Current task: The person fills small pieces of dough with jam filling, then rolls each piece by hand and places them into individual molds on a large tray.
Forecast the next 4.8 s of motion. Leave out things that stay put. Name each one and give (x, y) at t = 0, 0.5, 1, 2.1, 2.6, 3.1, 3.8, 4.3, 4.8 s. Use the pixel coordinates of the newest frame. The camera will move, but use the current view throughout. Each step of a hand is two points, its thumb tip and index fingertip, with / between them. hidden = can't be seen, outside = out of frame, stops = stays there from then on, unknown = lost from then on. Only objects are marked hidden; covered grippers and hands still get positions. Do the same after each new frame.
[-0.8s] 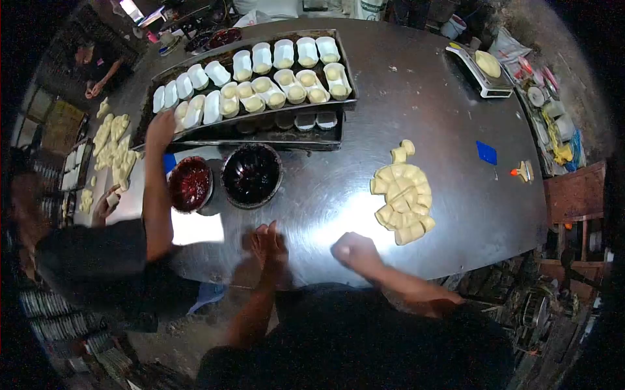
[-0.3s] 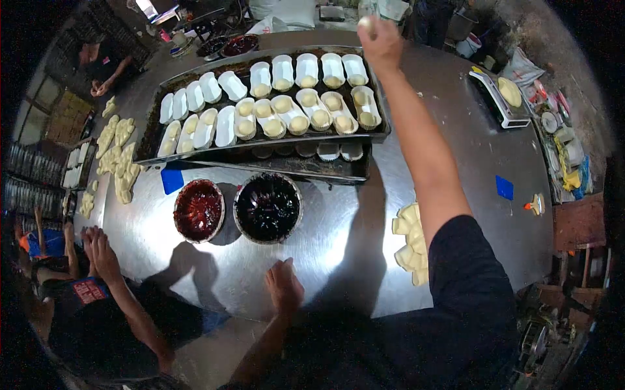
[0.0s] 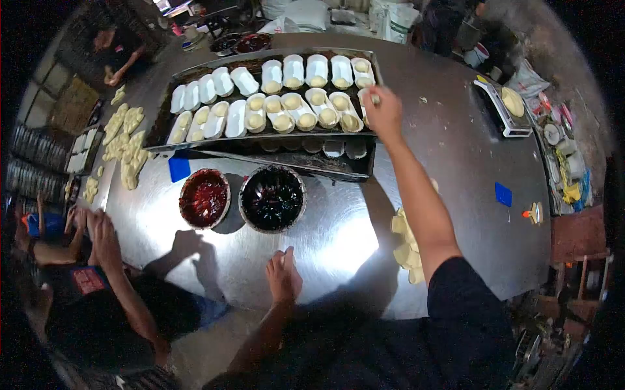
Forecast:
small pale dough piece: hidden (389, 276) (312, 259) (332, 274) (391, 274) (375, 274) hidden hidden hidden
left hand: (290, 266)/(290, 250) (388, 281)/(390, 270) (277, 250)/(288, 249) (308, 273)/(329, 264) (375, 277)/(379, 263) (364, 277)/(373, 271) (379, 298)/(382, 275) (399, 229)/(388, 220) (337, 244)/(334, 227)
right hand: (366, 95)/(369, 88) (413, 255)/(399, 252) (312, 250)/(311, 254) (348, 258)/(347, 255) (391, 284)/(401, 280) (372, 303)/(375, 307) (394, 301)/(401, 281) (373, 291)/(377, 285) (350, 294)/(351, 291)

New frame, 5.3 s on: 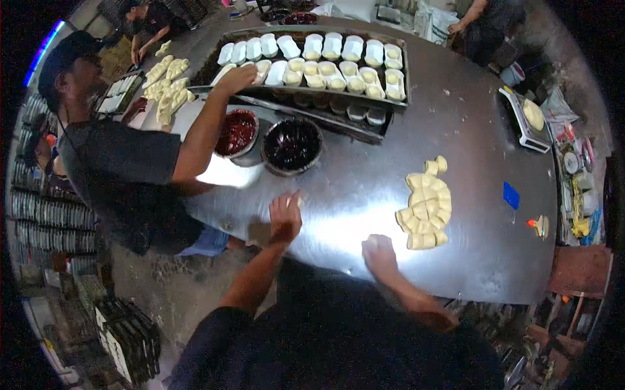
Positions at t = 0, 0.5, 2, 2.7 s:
small pale dough piece: (298, 202) hidden (291, 152) (321, 194)
left hand: (292, 207)/(296, 191) (298, 203)/(295, 189) (275, 170)/(279, 174) (294, 177)/(320, 179)
right hand: (365, 249)/(364, 243) (282, 22)/(288, 7) (296, 156)/(290, 151) (332, 177)/(328, 176)

